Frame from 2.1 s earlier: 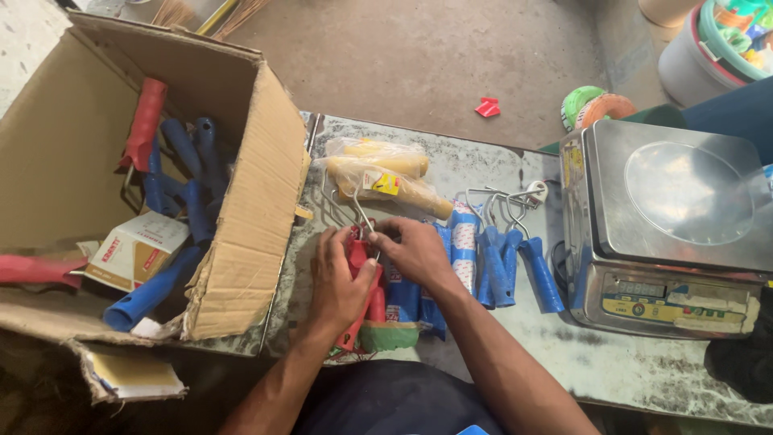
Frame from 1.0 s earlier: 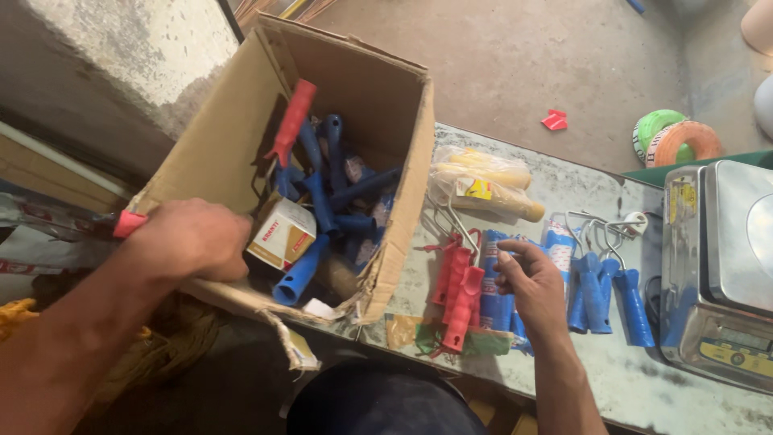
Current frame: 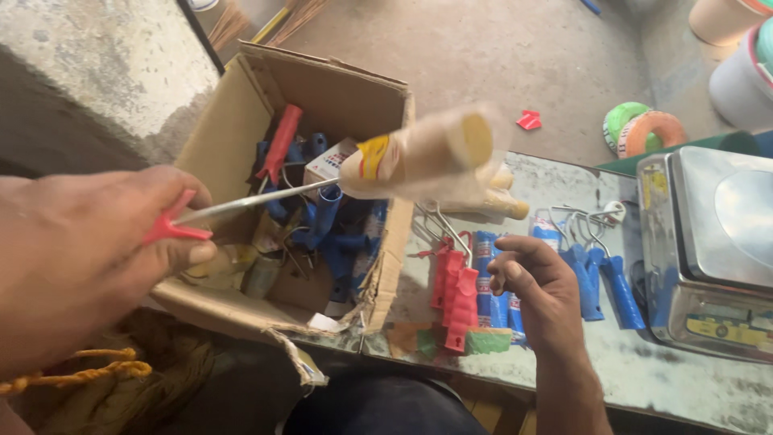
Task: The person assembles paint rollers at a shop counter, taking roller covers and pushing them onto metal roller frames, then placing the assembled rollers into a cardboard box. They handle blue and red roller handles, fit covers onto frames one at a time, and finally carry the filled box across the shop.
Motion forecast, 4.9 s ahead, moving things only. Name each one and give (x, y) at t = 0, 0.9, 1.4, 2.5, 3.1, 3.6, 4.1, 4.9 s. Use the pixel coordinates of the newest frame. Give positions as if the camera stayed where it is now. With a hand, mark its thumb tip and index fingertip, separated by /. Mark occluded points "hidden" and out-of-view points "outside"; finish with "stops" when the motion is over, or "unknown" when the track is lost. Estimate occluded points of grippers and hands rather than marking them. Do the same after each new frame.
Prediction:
red-handled paint roller with yellow cover: (278, 196) (303, 187) (523, 276) (540, 277) (517, 260) (468, 253) (453, 265) (453, 265)
red-handled paint roller with yellow cover: (268, 173) (268, 173) (268, 173) (268, 173) (268, 173) (268, 173) (271, 184) (230, 152)
left hand: (200, 245)/(186, 213) (244, 226)/(295, 232) (491, 358)/(492, 309) (523, 365)/(530, 306) (479, 270)/(447, 248) (430, 405)/(457, 367) (237, 268)/(237, 260) (144, 131)/(154, 132)
right hand: (510, 267)/(502, 245) (480, 285)/(454, 255) (503, 280)/(486, 277) (519, 265)/(503, 259) (486, 268)/(518, 233) (465, 255)/(490, 228) (487, 244)/(498, 218) (489, 255)/(496, 214)

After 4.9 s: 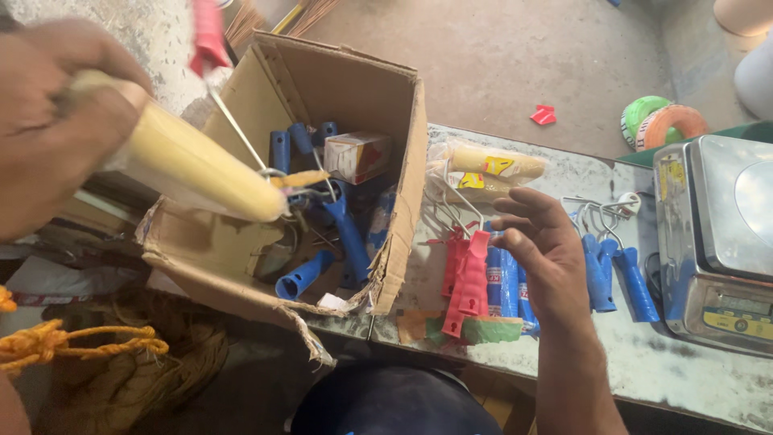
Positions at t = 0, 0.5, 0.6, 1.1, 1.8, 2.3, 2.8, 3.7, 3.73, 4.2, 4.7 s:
red-handled paint roller with yellow cover: (478, 239) (478, 239) (478, 239) (478, 239) (478, 239) (478, 239) (478, 239) hidden hidden hidden (521, 191)
red-handled paint roller with yellow cover: (236, 127) (235, 166) (227, 146) (358, 158) (387, 187) (416, 231) (504, 228) (456, 234) (456, 234) (461, 232) (557, 162)
bunch of red-handled paint rollers: (458, 245) (458, 245) (458, 245) (458, 245) (458, 245) (458, 245) (458, 245) (458, 245) (456, 252) (455, 247) (515, 177)
blue-handled roller frame: (342, 217) (342, 217) (340, 216) (345, 226) (336, 174) (267, 169) (272, 198) stops
green and tan wrapper strip: (463, 329) (463, 329) (463, 329) (463, 329) (463, 329) (463, 329) (463, 329) (463, 329) (463, 329) (478, 345) (500, 349)
left hand: (141, 91)/(154, 96) (121, 15)/(150, 14) (123, 6)/(154, 6) (310, 82)/(285, 29) (333, 186)/(360, 143) (249, 98)/(259, 96) (499, 352)/(484, 247) (480, 221)/(481, 214) (484, 221)/(478, 209) (499, 227)/(470, 211) (572, 262)/(503, 176)
right hand: (507, 236)/(514, 193) (471, 265)/(477, 191) (447, 265)/(449, 183) (360, 170)/(350, 153) (392, 112)/(380, 117) (438, 158)/(429, 152) (544, 200)/(539, 196) (478, 223)/(481, 215) (477, 221)/(479, 214) (482, 221)/(449, 226) (617, 232)/(522, 204)

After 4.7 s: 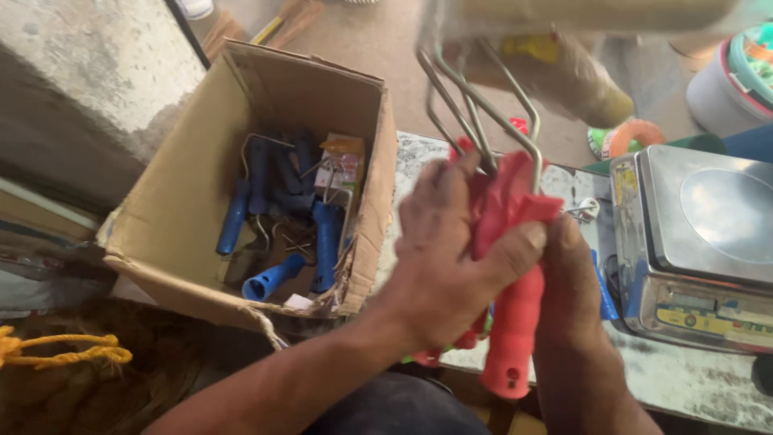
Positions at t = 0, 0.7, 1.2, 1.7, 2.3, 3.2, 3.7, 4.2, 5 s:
red-handled paint roller with yellow cover: (483, 181) (209, 190) (231, 190) (228, 215) (237, 208) stops
red-handled paint roller with yellow cover: (525, 163) (230, 180) (250, 172) (234, 173) (242, 172) stops
bunch of red-handled paint rollers: (483, 175) (221, 205) (244, 206) (241, 218) (247, 202) stops
bunch of blue-handled roller frames: (600, 278) (600, 278) (600, 278) (600, 278) (600, 278) (586, 268) (612, 263) (615, 214) (300, 209)
green and tan wrapper strip: (465, 338) (289, 316) (246, 289) (388, 285) (565, 135) (534, 190) stops
left hand: (530, 245)/(466, 166) (200, 180)/(241, 194) (237, 156)/(257, 192) (248, 228)/(238, 166) (465, 376)/(477, 314) (584, 271)/(552, 230) (623, 273)/(573, 228) (593, 296)/(556, 203) (321, 267)/(269, 201)
right hand: (572, 217)/(486, 196) (209, 175)/(187, 212) (212, 178)/(239, 182) (395, 278)/(379, 271) (586, 125)/(608, 111) (575, 261)/(603, 258) (589, 249)/(584, 245) (598, 254)/(617, 208) (319, 288)/(308, 238)

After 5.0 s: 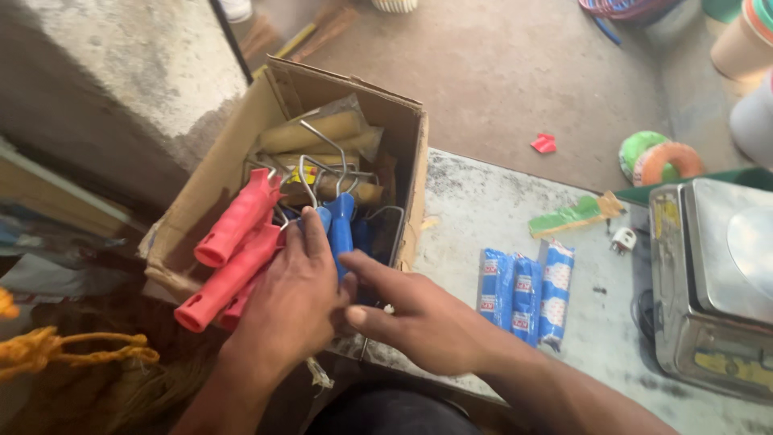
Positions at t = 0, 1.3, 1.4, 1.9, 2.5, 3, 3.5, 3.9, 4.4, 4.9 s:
open cardboard box: (302, 205) (293, 204) (297, 209) (290, 212) (335, 214) (341, 219) (324, 222) (415, 260) (608, 434) outside
bunch of blue-handled roller frames: (332, 224) (320, 244) stops
bunch of blue-wrapped roller covers: (525, 296) (515, 227) (489, 194) (317, 173) (359, 204) (365, 210) outside stops
left hand: (349, 286)/(300, 212) (385, 366)/(384, 285) (399, 369)/(393, 288) (325, 343)/(327, 304) (184, 223)/(167, 173) (197, 238)/(196, 195) (200, 258)/(216, 209) (287, 292)/(299, 228) outside/(509, 371) (573, 309)/(595, 273)
right hand: (351, 316)/(341, 258) (486, 248)/(544, 191) (460, 230)/(511, 150) (316, 208)/(323, 135) (360, 189)/(361, 137) (354, 183)/(364, 149) (384, 258)/(402, 204) (515, 343)/(527, 269) outside outside

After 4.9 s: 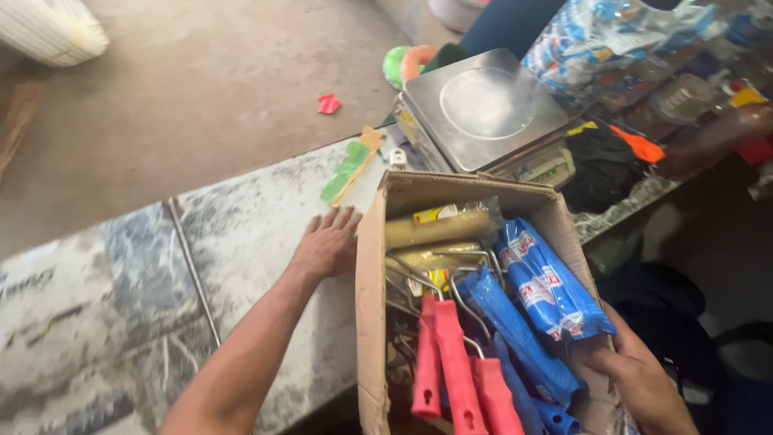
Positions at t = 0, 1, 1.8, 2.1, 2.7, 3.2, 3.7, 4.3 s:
open cardboard box: (483, 314) (447, 393) outside outside outside outside hidden hidden
left hand: (375, 235)/(374, 194) (360, 363)/(376, 284) outside outside outside outside unknown
right hand: (588, 352)/(580, 301) outside outside outside outside unknown

